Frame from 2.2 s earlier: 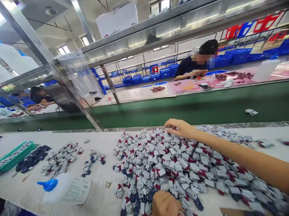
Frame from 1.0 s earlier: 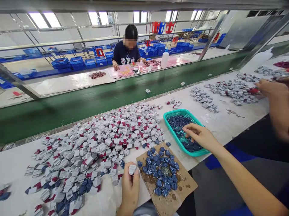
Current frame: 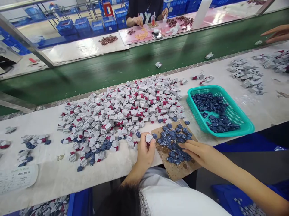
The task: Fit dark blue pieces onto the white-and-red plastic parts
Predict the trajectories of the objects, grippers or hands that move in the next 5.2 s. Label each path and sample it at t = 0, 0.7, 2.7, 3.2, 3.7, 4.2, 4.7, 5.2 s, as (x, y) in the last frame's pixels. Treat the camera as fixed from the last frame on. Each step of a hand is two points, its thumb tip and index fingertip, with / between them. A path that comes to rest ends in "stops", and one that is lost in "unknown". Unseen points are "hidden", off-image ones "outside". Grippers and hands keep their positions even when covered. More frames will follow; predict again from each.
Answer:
white plastic part: (149, 138) (158, 148) hidden hidden hidden hidden hidden hidden
white plastic part: (158, 64) (158, 64) (158, 64) (133, 69) (108, 74) (116, 145) (144, 149) (143, 146)
dark blue plastic piece: (179, 146) (180, 140) hidden hidden hidden hidden hidden hidden
dark blue plastic piece: hidden hidden hidden hidden (186, 144) (180, 144) stops
left hand: (153, 138)/(151, 139) (168, 153)/(161, 147) (65, 132)/(50, 121) (125, 74)/(123, 72) (112, 77)/(114, 80) (119, 145)/(121, 141) (146, 153)/(147, 150) (141, 145)/(141, 142)
right hand: (184, 149)/(176, 148) (181, 144)/(176, 140) (204, 119)/(202, 118) unknown

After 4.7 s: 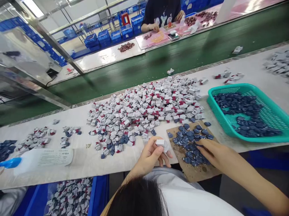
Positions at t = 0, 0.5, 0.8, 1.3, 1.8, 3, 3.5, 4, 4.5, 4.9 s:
white plastic part: (170, 71) (170, 71) (170, 71) (170, 71) (170, 71) (170, 71) (170, 71) (125, 75) (122, 126) (153, 141)
dark blue plastic piece: (196, 144) (196, 145) (195, 143) (172, 138) (172, 146) hidden hidden hidden hidden hidden
left hand: (163, 146)/(163, 145) (158, 139)/(157, 137) (164, 141)/(160, 134) (169, 145)/(163, 137) (168, 150)/(168, 144) unknown
right hand: (199, 148)/(201, 151) (202, 148)/(198, 150) (196, 146)/(193, 144) (176, 140)/(173, 139) (176, 146)/(179, 154) (238, 120)/(237, 118) unknown

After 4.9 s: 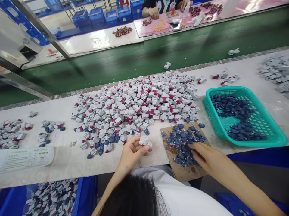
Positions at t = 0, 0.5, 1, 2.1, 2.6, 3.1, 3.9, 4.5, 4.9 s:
white plastic part: (145, 142) (159, 145) (169, 147) (149, 157) hidden hidden hidden hidden hidden
white plastic part: (167, 65) (167, 65) (167, 65) (167, 65) (167, 65) (167, 65) (120, 72) (129, 107) (163, 143)
dark blue plastic piece: (190, 146) (187, 145) (186, 145) (156, 150) hidden hidden hidden hidden hidden
left hand: (151, 145)/(143, 142) (168, 151)/(159, 144) (181, 155)/(166, 145) (154, 160)/(144, 153) unknown
right hand: (194, 151)/(190, 150) (193, 150)/(189, 151) (187, 150)/(184, 144) (188, 150)/(181, 141) (221, 118)/(221, 117) (215, 117)/(215, 117) (193, 149)/(191, 151) (199, 152)/(190, 151) (191, 146)/(191, 149)

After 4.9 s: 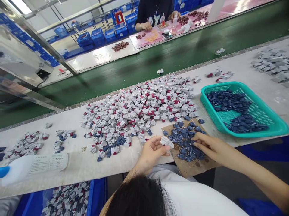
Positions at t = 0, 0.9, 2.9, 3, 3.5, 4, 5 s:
white plastic part: (166, 142) (176, 149) hidden hidden hidden hidden hidden
white plastic part: (160, 71) (160, 71) hidden hidden (111, 82) (156, 135) (170, 143)
dark blue plastic piece: (193, 141) (182, 150) hidden hidden hidden hidden hidden
dark blue plastic piece: hidden hidden (199, 132) (202, 134) (192, 144) (188, 144) (178, 144)
left hand: (174, 146)/(167, 140) (183, 156)/(175, 147) (132, 82)/(130, 82) (130, 85)/(127, 84) (113, 81)/(113, 80) (160, 137)/(156, 129) (173, 149)/(166, 141)
right hand: (194, 143)/(194, 145) (186, 150)/(187, 158) (203, 133)/(197, 129) (204, 138)/(199, 134) (195, 144)/(193, 148) unknown

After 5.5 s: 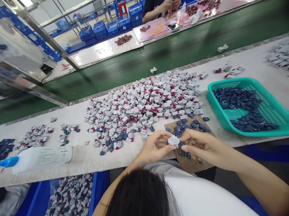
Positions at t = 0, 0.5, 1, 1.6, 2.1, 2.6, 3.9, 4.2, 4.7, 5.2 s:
white plastic part: (173, 141) (175, 148) (176, 157) (177, 149) (170, 143) (159, 136) hidden hidden hidden hidden
white plastic part: (154, 70) (154, 70) (154, 70) (154, 70) (154, 70) (154, 70) (107, 82) (122, 95) (117, 96) (126, 122)
dark blue plastic piece: (182, 145) (184, 155) (182, 159) (180, 153) (178, 143) (164, 135) hidden hidden hidden hidden
dark blue plastic piece: hidden hidden hidden hidden hidden hidden (234, 136) (203, 140) (194, 137) (191, 134)
left hand: (178, 148)/(173, 137) (179, 145)/(177, 149) (174, 148)/(177, 154) (172, 142)/(178, 143) (169, 127)/(175, 137) (155, 124)/(161, 129) (111, 81)/(108, 83) (129, 91)/(126, 90) (123, 97)/(121, 89) (132, 123)/(130, 112)
right hand: (180, 145)/(182, 148) (175, 118)/(163, 130) (167, 122)/(158, 145) (169, 118)/(162, 141) (177, 110)/(165, 116) (159, 125)/(162, 128) (226, 142)/(223, 135) (203, 143)/(202, 143) (200, 141)/(195, 144) (194, 137)/(194, 142)

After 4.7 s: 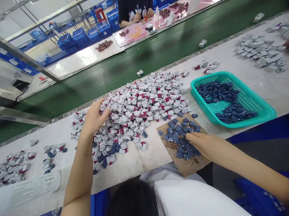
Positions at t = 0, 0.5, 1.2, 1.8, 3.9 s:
white plastic part: (103, 107) (113, 138) (167, 150) (164, 154) hidden
dark blue plastic piece: (186, 137) (183, 136) (180, 143) (173, 151) hidden
left hand: (109, 109)/(106, 99) (120, 137)/(117, 125) (176, 153)/(166, 143) (175, 157)/(170, 150) (62, 134)/(68, 129)
right hand: (193, 141)/(189, 144) (186, 138)/(187, 143) (181, 145)/(182, 142) (176, 152)/(179, 158) unknown

